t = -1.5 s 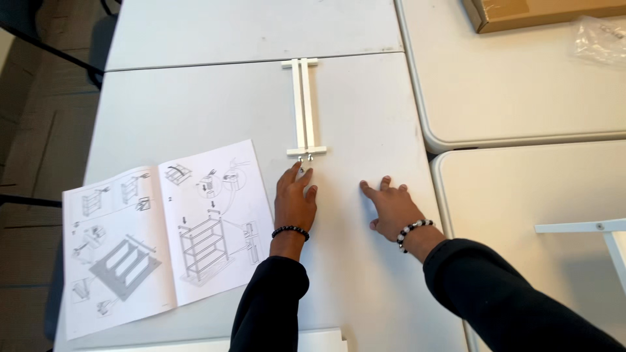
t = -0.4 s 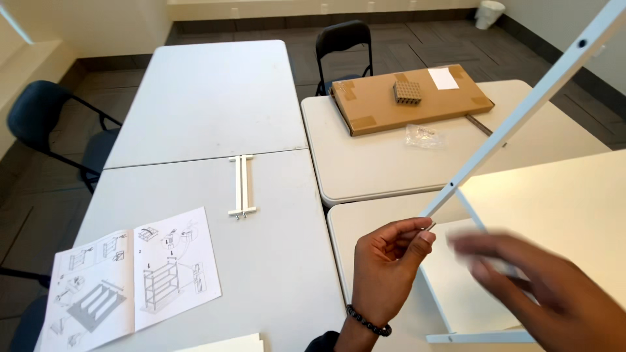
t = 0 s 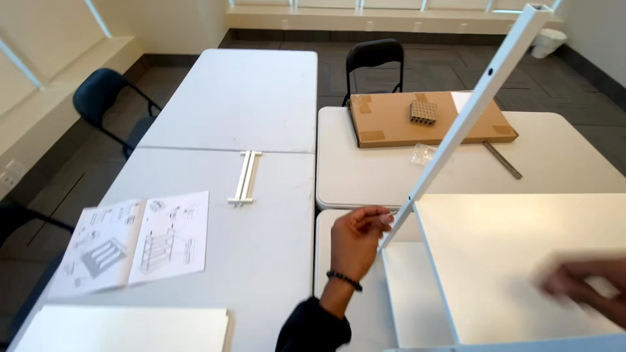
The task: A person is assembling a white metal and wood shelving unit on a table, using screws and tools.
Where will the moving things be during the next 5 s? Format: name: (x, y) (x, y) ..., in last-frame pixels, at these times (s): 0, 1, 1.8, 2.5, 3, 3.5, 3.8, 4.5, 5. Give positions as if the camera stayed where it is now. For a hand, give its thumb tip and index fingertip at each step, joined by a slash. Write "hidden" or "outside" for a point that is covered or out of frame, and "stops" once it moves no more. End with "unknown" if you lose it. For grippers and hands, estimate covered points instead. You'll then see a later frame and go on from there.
small silver screw: (392, 214) (405, 197) stops
left hand: (389, 216)/(389, 212) (409, 202)/(406, 197) (406, 195)/(405, 197) (409, 197)/(405, 193) (403, 202)/(407, 190) (406, 204)/(408, 193) (407, 195)/(405, 204) (405, 201)/(403, 191) (404, 195)/(403, 191)

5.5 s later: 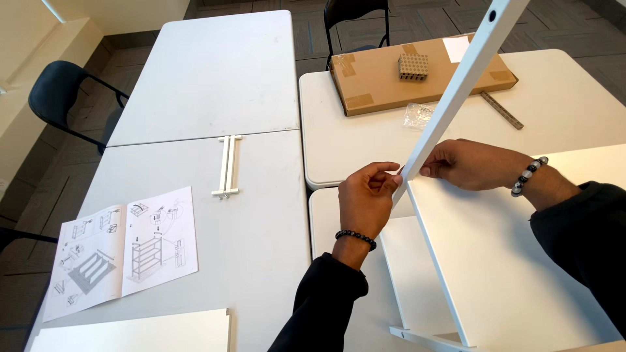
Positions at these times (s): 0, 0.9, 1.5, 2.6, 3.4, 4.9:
left hand: (399, 177)/(399, 168) (399, 178)/(399, 164) (400, 179)/(398, 163) (398, 185)/(401, 169) (397, 180)/(411, 159) (437, 205)/(423, 215)
right hand: (423, 169)/(414, 179) (422, 170)/(413, 179) (423, 170)/(413, 179) (424, 171)/(411, 177) (425, 168)/(415, 174) (442, 188)/(447, 190)

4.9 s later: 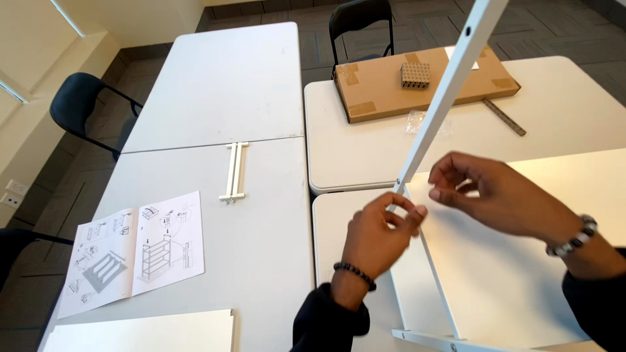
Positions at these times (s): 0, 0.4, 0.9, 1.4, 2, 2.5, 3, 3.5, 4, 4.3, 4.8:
white shelf panel with notched corners: (139, 333) (139, 333) (139, 333) (139, 333) (139, 333) outside (93, 346) outside (132, 231) (115, 243) outside
left hand: (427, 208)/(415, 217) (535, 344)/(536, 350) (338, 351)/outside (130, 343)/outside outside/(76, 337) outside (30, 342)/outside outside/(33, 302) (118, 308)/(144, 301) (140, 338)/(189, 317) outside
right hand: (434, 192)/(439, 194) (526, 240)/(516, 245) outside (192, 349)/(194, 351) (188, 348)/(201, 309) (207, 341)/(241, 310) (161, 317)/(211, 285) (3, 298)/outside (84, 298)/(101, 276) (107, 319)/(115, 303) outside

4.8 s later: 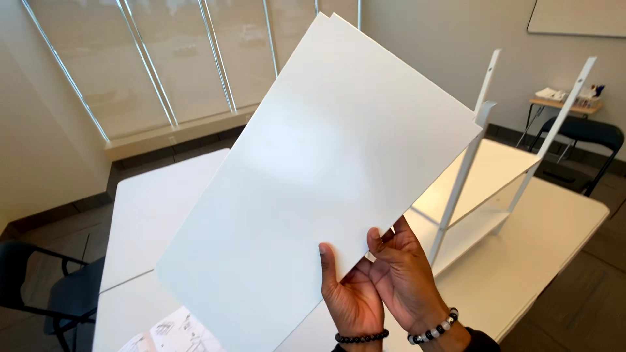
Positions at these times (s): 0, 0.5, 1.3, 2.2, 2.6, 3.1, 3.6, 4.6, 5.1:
white shelf panel with notched corners: (313, 191) (519, 129) outside (601, 19) (573, 39) (527, 87) (507, 117) (499, 128) (492, 137)
left hand: (323, 248)/(332, 228) (534, 196)/(466, 186) (612, 25)/(554, 27) (563, 60)/(535, 63) (542, 80)/(510, 85) (516, 115)/(489, 122) (515, 136)/(482, 145) (505, 148)/(477, 156) (499, 157)/(470, 166)
right hand: (379, 234)/(385, 230) (612, 143)/(580, 147) outside/(608, 34) (575, 65)/(567, 52) (561, 83)/(545, 68) (535, 115)/(522, 105) (525, 141)/(513, 130) (515, 153)/(504, 144) (516, 159)/(504, 151)

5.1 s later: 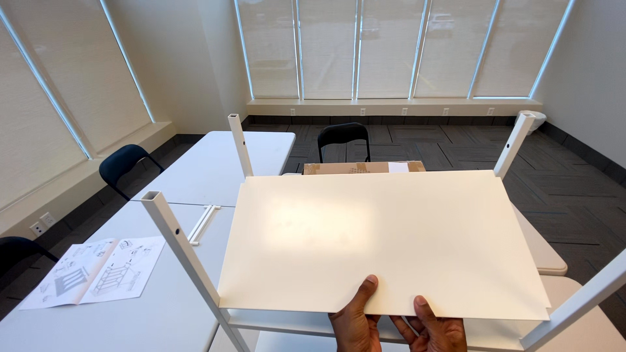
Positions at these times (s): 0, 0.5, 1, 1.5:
white shelf panel with notched corners: (377, 242) (380, 251) (376, 263) (373, 275)
left hand: (375, 277)/(345, 264) (376, 286)/(348, 274) (373, 292)/(355, 284) (367, 298)/(355, 295)
right hand: (418, 299)/(433, 277) (416, 309)/(436, 289) (413, 314)/(433, 298) (412, 315)/(426, 303)

